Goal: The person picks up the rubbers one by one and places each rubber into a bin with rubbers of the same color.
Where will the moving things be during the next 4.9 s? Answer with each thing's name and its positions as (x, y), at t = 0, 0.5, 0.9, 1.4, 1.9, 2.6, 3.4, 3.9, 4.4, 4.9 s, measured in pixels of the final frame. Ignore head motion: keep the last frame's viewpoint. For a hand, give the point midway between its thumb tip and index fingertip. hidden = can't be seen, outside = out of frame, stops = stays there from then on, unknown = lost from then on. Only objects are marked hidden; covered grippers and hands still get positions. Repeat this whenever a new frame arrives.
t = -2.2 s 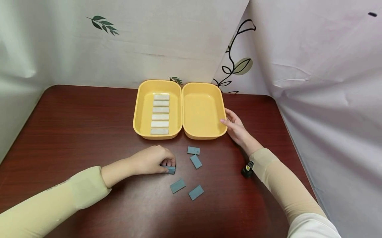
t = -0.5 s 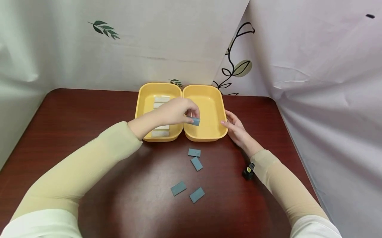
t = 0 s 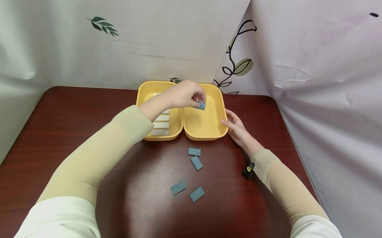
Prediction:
gray-blue rectangular rubber: (201, 106) (200, 97) (200, 96) (200, 98) (202, 100) stops
left hand: (198, 105) (198, 96) (197, 94) (197, 96) (199, 99) (198, 100) stops

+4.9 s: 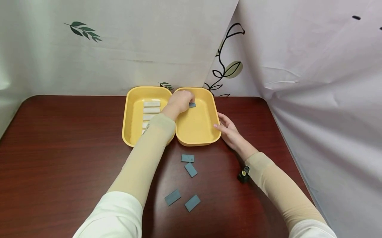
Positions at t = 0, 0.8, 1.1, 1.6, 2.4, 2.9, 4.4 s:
left hand: (187, 104) (187, 103) (188, 104) (190, 103) (192, 108) (184, 112) (165, 174)

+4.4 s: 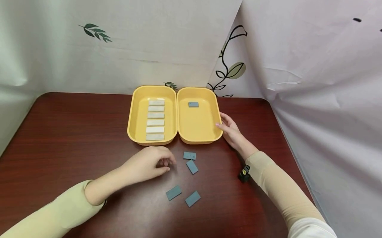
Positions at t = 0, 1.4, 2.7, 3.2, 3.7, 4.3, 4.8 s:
gray-blue rectangular rubber: (174, 192) (175, 191) (176, 193) (178, 183) (179, 163) (181, 142) (184, 126)
left hand: (167, 168) (173, 195) (176, 198) (178, 186) (179, 165) (180, 142) (183, 126)

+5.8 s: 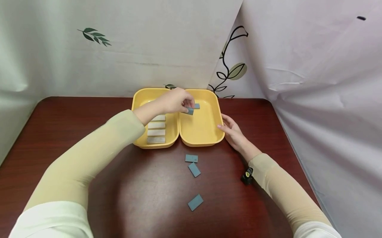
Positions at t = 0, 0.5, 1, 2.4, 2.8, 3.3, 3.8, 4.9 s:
gray-blue rectangular rubber: (188, 112) (189, 109) (191, 109) (196, 114) stops
left hand: (187, 110) (188, 106) (191, 106) (194, 111) stops

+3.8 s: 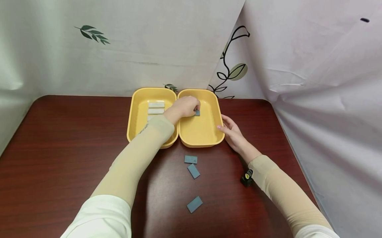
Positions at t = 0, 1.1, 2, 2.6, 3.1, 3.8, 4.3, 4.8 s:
left hand: (194, 112) (194, 113) (194, 106) (193, 102) (191, 115) (194, 144) (192, 165) (192, 185)

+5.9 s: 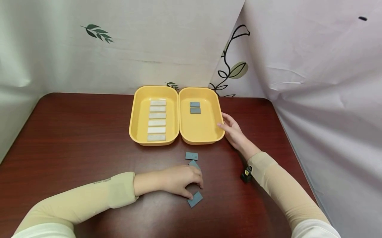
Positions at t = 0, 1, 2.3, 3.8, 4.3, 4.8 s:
gray-blue rectangular rubber: (195, 199) (195, 199) (195, 206) (199, 173) (197, 154) (193, 134)
left hand: (195, 197) (193, 201) (194, 204) (198, 170) (194, 151) (190, 131)

